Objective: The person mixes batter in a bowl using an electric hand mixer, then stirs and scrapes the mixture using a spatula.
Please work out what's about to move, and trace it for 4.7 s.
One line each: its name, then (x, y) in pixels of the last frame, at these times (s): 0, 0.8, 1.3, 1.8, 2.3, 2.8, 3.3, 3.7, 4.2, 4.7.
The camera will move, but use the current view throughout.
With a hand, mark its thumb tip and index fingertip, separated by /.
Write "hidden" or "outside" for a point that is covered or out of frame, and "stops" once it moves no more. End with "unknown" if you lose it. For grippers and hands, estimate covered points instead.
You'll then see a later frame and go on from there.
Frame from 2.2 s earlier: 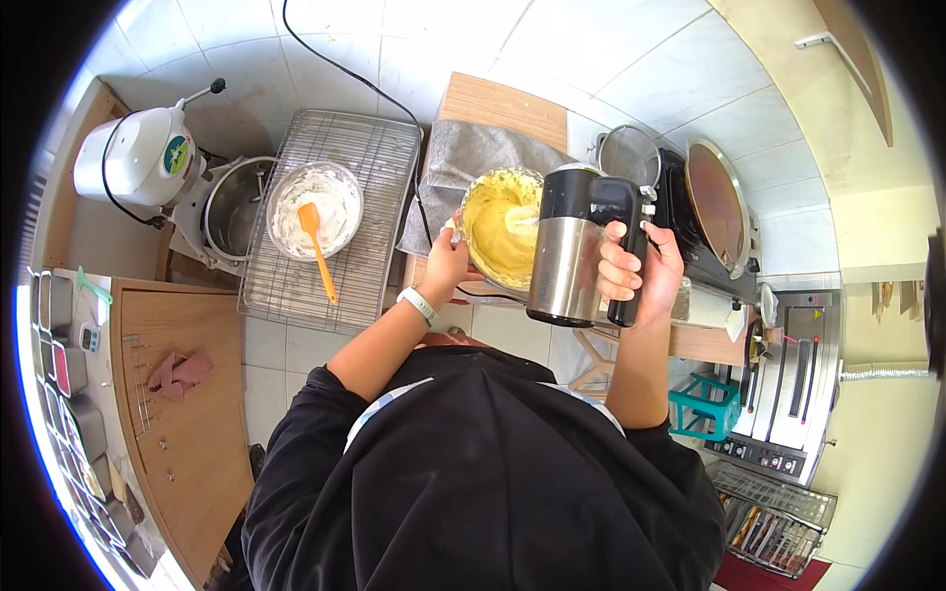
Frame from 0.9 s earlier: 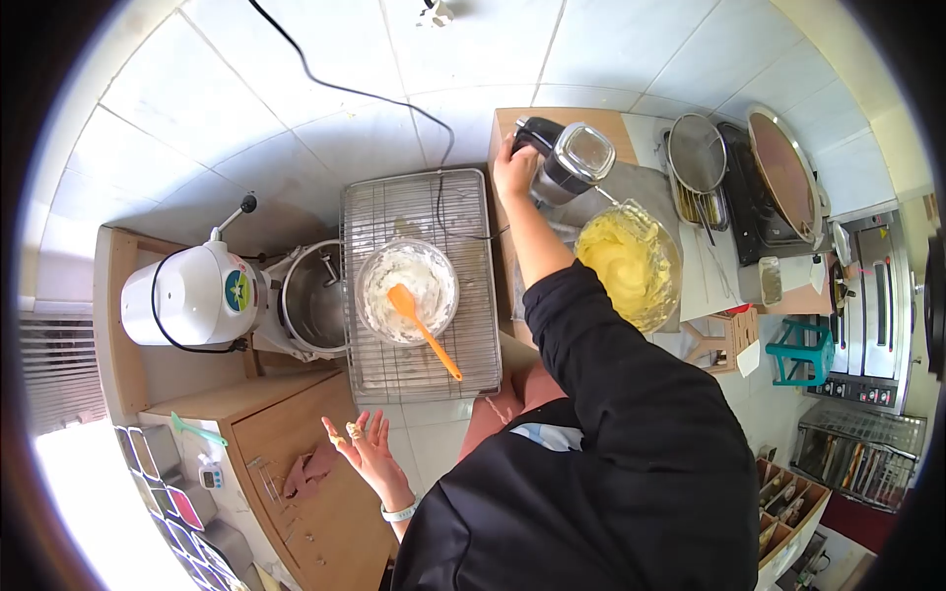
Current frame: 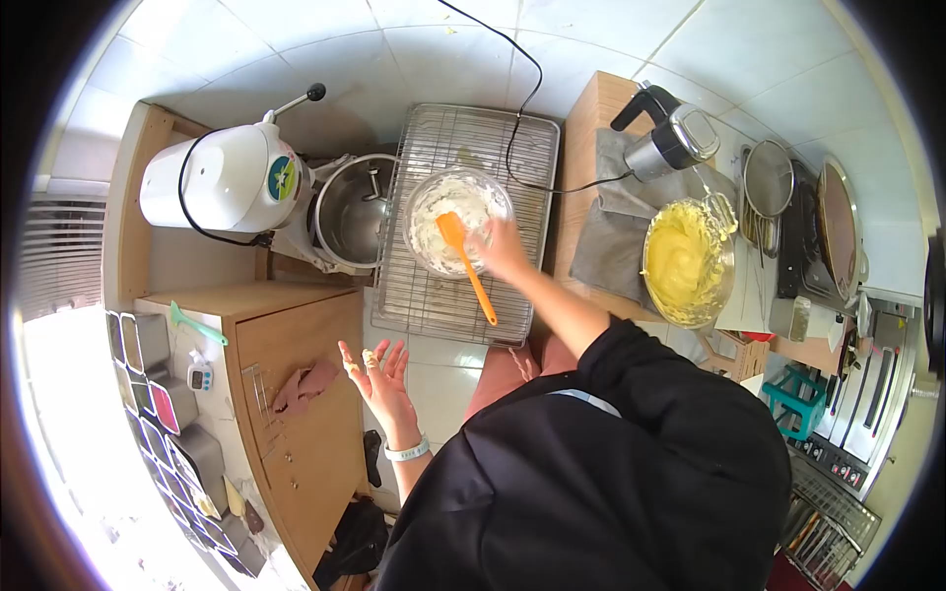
orange spatula: (466, 262) (632, 311) (754, 329) (743, 344) (756, 337) (741, 338) (730, 324) (727, 328) (746, 326) (742, 320)
left hand: (367, 355)/(344, 343) (587, 324)/(620, 275) (721, 347)/(755, 303) (735, 352)/(749, 293) (741, 318)/(742, 258) (740, 286)/(688, 241) (744, 286)/(697, 286) (749, 296)/(709, 296) (604, 244)/(571, 233) (597, 279)/(594, 256)
right hand: (480, 235)/(497, 220) (680, 365)/(671, 377) (756, 378)/(743, 380) (756, 378)/(740, 376) (768, 374)/(751, 387) (761, 383)/(746, 381) (746, 373)/(735, 374) (745, 377)/(732, 380) (752, 370)/(735, 376) (749, 367)/(734, 371)

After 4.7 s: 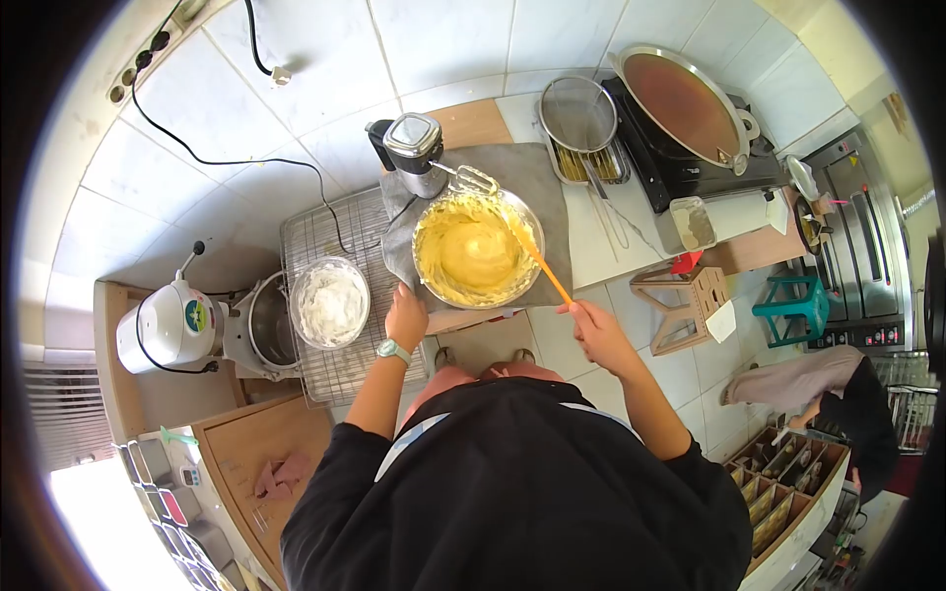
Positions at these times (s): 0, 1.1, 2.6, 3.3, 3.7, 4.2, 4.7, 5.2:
orange spatula: (541, 263) (529, 275) (529, 274) (535, 286) (542, 288) (549, 290) (565, 295) (572, 310)
right hand: (575, 306)/(565, 318) (552, 305)/(539, 317) (542, 300)/(530, 316) (548, 312)/(537, 329) unknown

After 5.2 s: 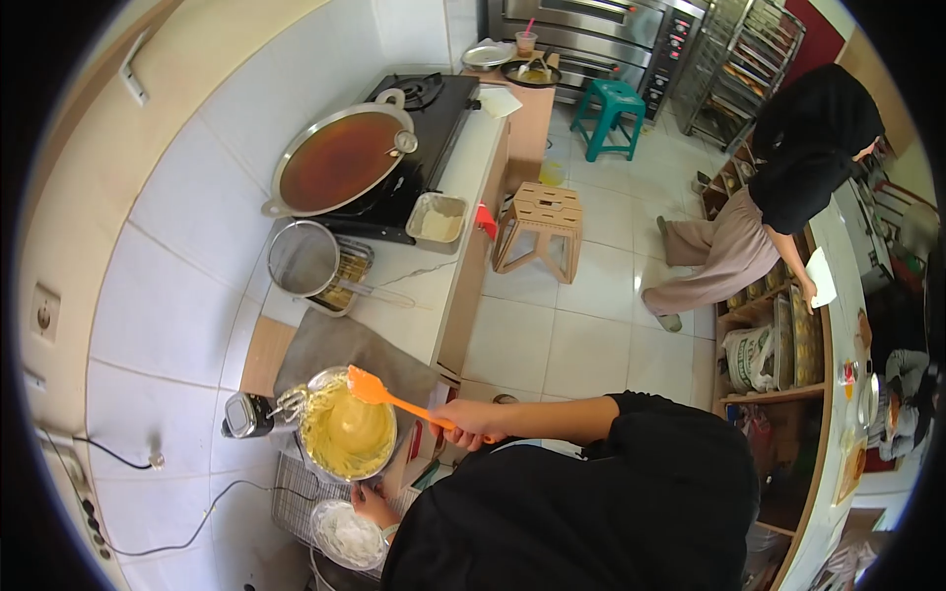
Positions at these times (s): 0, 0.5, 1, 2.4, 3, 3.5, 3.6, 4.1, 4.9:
orange spatula: (409, 408) (413, 403) (416, 405) (415, 411) (422, 411) (424, 409) (424, 409) (418, 415) (397, 424)
left hand: (360, 483)/(354, 481) (361, 484)/(354, 481) (365, 457)/(363, 453) (363, 453)/(364, 449) (364, 453)/(366, 449) (363, 456)/(366, 451) (362, 457)/(365, 453) (363, 464)/(367, 459) (370, 488)/(374, 501)

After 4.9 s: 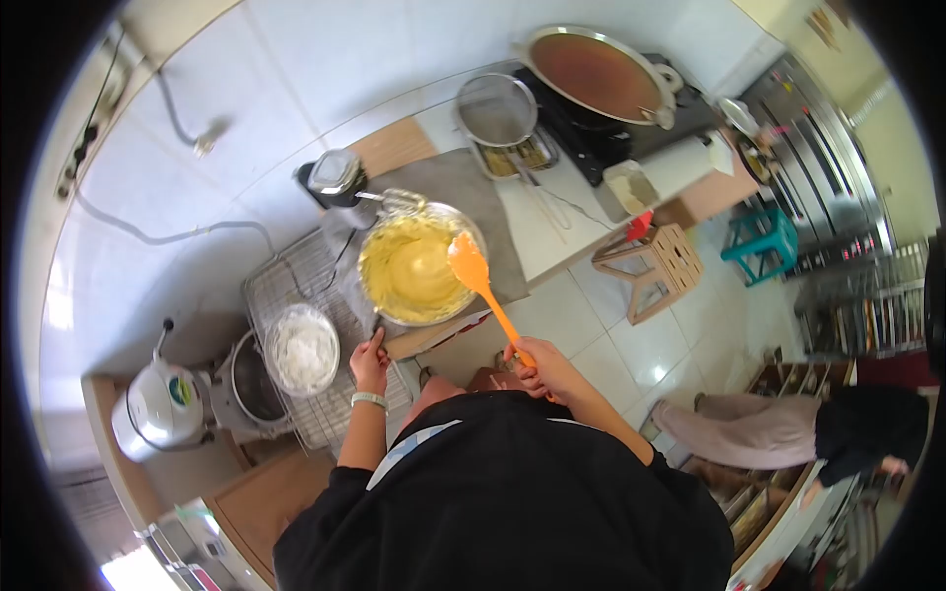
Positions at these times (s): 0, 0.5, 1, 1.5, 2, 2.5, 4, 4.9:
orange spatula: (494, 304) (436, 280) (448, 285) (471, 262) (482, 265) (478, 250) (489, 271) (551, 289)
left hand: (380, 332)/(372, 345) (368, 356)/(368, 363) (368, 358)/(368, 365) (364, 360)/(364, 368) (370, 363)/(369, 373) (379, 368)/(376, 377) (379, 368)/(379, 374) (416, 330)/(425, 318)
right hand: (518, 343)/(510, 359) (462, 304)/(455, 320) (471, 312)/(462, 327) (500, 293)/(497, 306) (507, 291)/(504, 303) (508, 282)/(508, 295) (519, 301)/(520, 299) (602, 315)/(582, 289)

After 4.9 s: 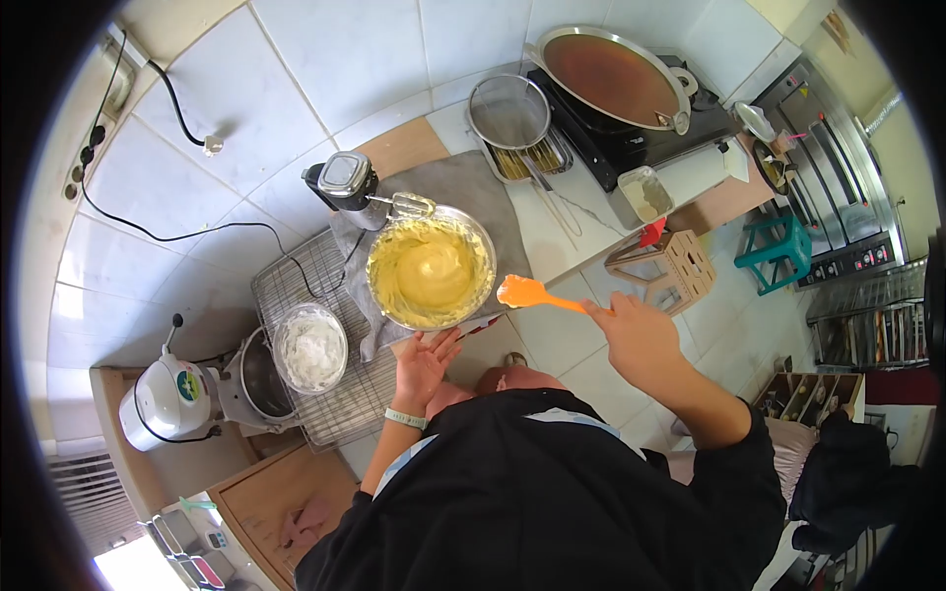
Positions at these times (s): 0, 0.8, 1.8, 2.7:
orange spatula: (559, 301) (500, 250) (511, 222) (466, 199)
left hand: (422, 336)/(432, 324) (375, 360)/(382, 355) stops
right hand: (610, 330)/(590, 303) (535, 265)/(517, 275) (544, 258)/(535, 253) (511, 210)/(512, 209)

